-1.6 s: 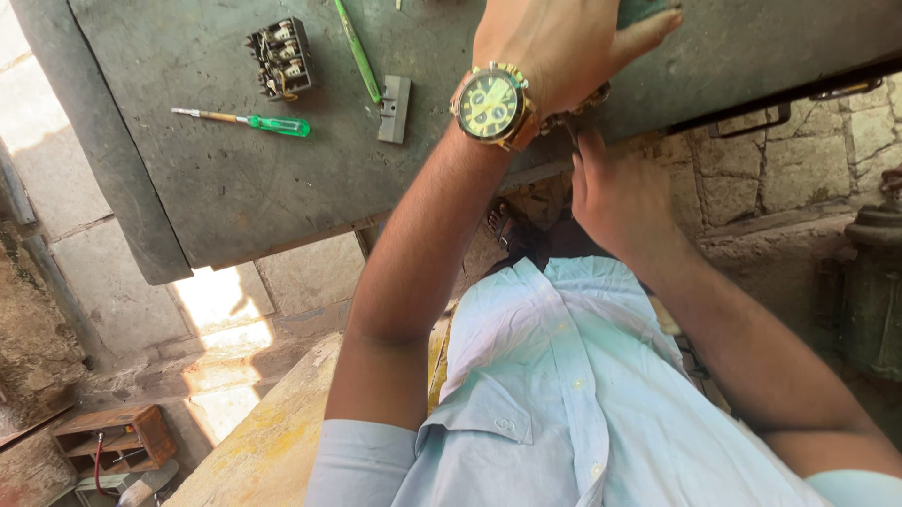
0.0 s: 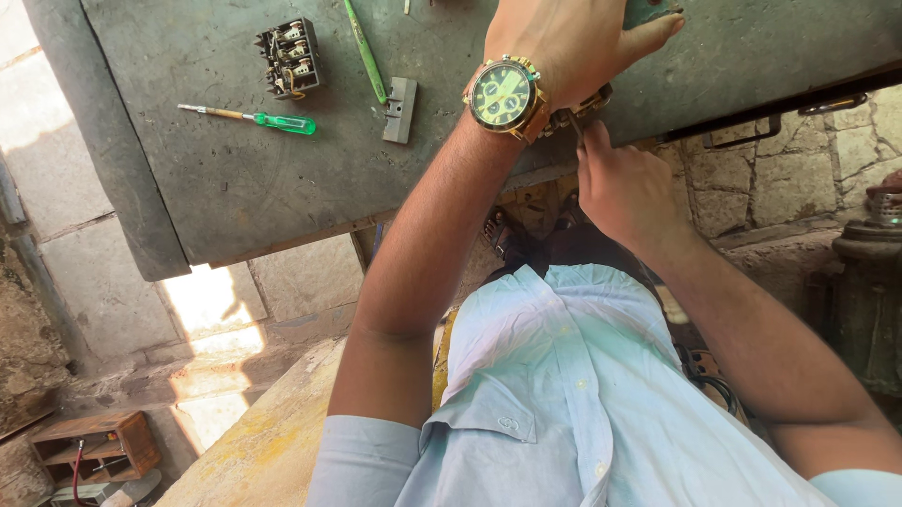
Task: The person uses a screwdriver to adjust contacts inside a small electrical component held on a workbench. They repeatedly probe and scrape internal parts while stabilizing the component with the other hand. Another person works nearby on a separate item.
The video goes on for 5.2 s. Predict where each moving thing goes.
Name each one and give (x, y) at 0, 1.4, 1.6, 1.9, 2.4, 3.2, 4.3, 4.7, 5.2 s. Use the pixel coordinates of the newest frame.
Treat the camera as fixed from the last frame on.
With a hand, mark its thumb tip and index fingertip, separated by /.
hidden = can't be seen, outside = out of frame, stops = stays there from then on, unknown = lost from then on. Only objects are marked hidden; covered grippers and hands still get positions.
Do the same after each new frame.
long metal file with cream and black handle: (578, 130) (581, 139) (578, 135) (577, 135) (583, 138) (569, 134) (572, 136) (638, 281) (571, 135)
left hand: (673, 25)/(601, 23) (679, 23)/(616, 31) (686, 23)/(622, 30) (679, 26)/(610, 43) (668, 20)/(614, 39) (666, 24)/outside (671, 22)/outside (666, 29)/outside (654, 32)/outside

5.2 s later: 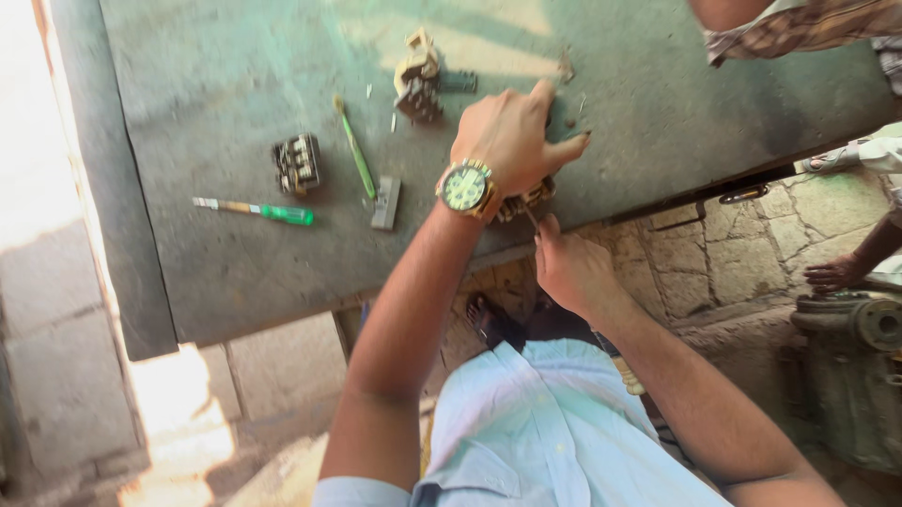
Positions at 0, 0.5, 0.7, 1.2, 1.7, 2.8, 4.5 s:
long metal file with cream and black handle: (533, 221) (612, 368) (609, 368) (603, 369) (523, 223) (522, 221) (607, 350)
right hand: (538, 242)/(547, 221) (530, 236)/(538, 229) (527, 237)/(537, 235) (526, 240)/(537, 237) (530, 249)/(542, 240) (531, 247)/(539, 227) (543, 247)/(551, 237)

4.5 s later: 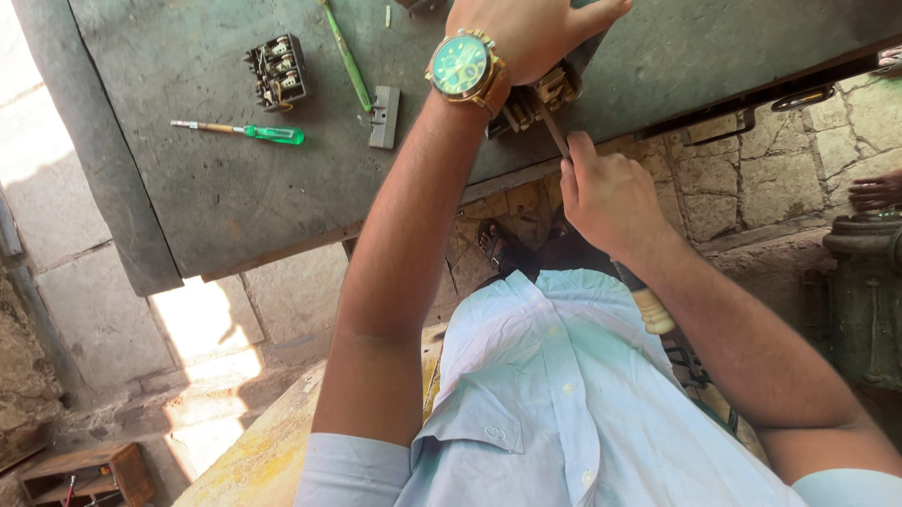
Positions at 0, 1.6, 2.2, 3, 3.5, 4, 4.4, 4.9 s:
long metal file with cream and black handle: (630, 279) (637, 284) (641, 279) (553, 130) (640, 272) (640, 275) stops
right hand: (564, 165)/(574, 154) (558, 152)/(570, 144) (557, 147)/(563, 132) (557, 150)/(561, 129) (555, 149)/(559, 129) (555, 148)/(560, 129) (555, 150)/(557, 122) (557, 151)/(565, 134)

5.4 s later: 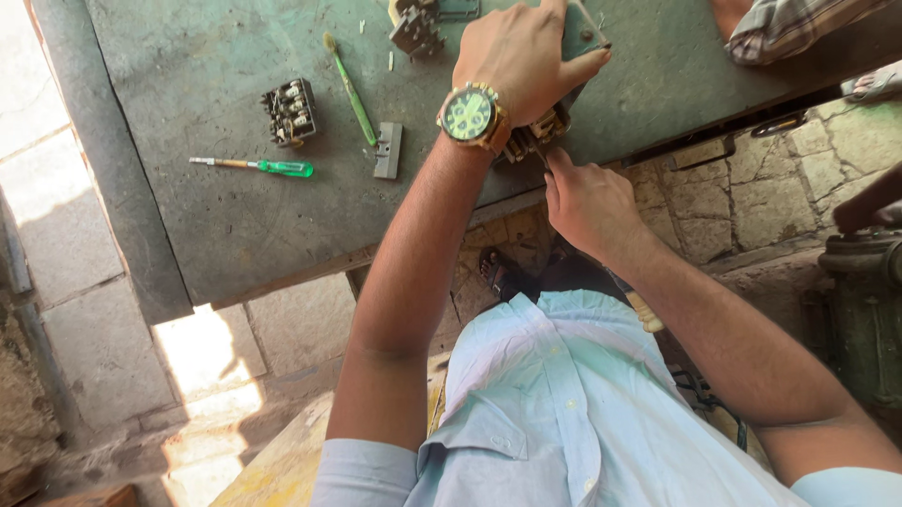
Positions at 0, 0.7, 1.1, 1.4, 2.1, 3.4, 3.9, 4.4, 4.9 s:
long metal file with cream and black handle: (636, 301) (619, 289) (622, 300) (613, 297) (609, 289) (616, 289) (635, 243) (634, 236) (603, 314)
blue-grey metal starter box with contacts: (551, 113) (552, 112) (549, 111) (547, 109) (544, 114) (553, 112) (540, 65) (528, 85) (528, 85)
left hand: (603, 56)/(550, 14) (601, 55)/(543, 22) (602, 58)/(534, 35) (598, 60)/(531, 36) (596, 57)/(529, 30) (604, 52)/(548, 32) (602, 112)/(571, 125) (560, 296)/(560, 291) (521, 306)/(521, 302)
right hand: (548, 176)/(554, 159) (548, 180)/(557, 170) (539, 176)/(546, 163) (539, 184)/(548, 175) (537, 175)/(548, 173) (542, 175)/(555, 169) (554, 163)/(560, 138) (554, 158)/(567, 141) (538, 188)/(548, 176)

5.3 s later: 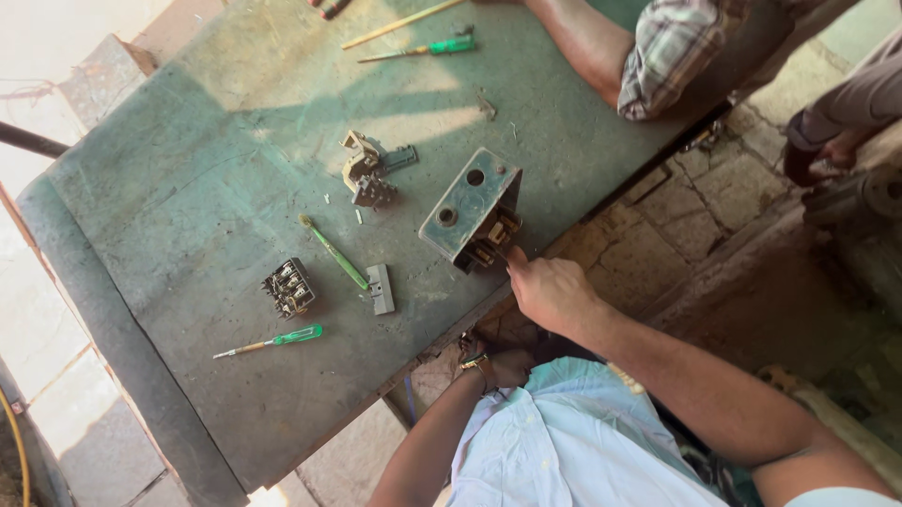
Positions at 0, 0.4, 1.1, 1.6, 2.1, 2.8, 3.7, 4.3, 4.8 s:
long metal file with cream and black handle: (620, 375) (624, 359) (609, 339) (607, 331) (627, 354) (630, 355) (620, 328) (625, 320) (625, 321)
blue-grey metal starter box with contacts: (472, 213) (472, 213) (489, 223) (496, 219) (494, 221) (490, 217) (499, 210) stops
left hand: (536, 380)/(541, 377) (545, 361)/(540, 357) (516, 173)/(490, 138) (517, 170)/(480, 134) (523, 183)/(479, 141) (517, 182)/(478, 145) (523, 168)/(483, 148) (522, 165)/(479, 166) (523, 164)/(479, 171)
right hand: (514, 273)/(520, 260) (514, 270)/(520, 261) (516, 272)/(525, 262) (513, 265)/(518, 256) (509, 269)/(513, 259) (511, 266)/(511, 256) (519, 262)/(526, 252) (524, 256)/(525, 243) (522, 257)/(523, 242)

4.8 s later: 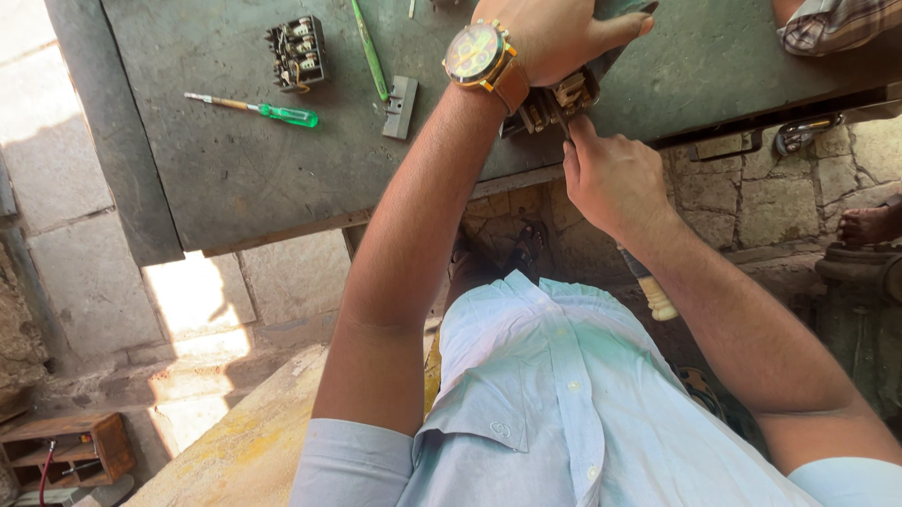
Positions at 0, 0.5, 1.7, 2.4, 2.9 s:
left hand: (646, 26)/(584, 15) (650, 26)/(605, 14) (645, 26)/(598, 14) (647, 30)/(600, 22) unknown

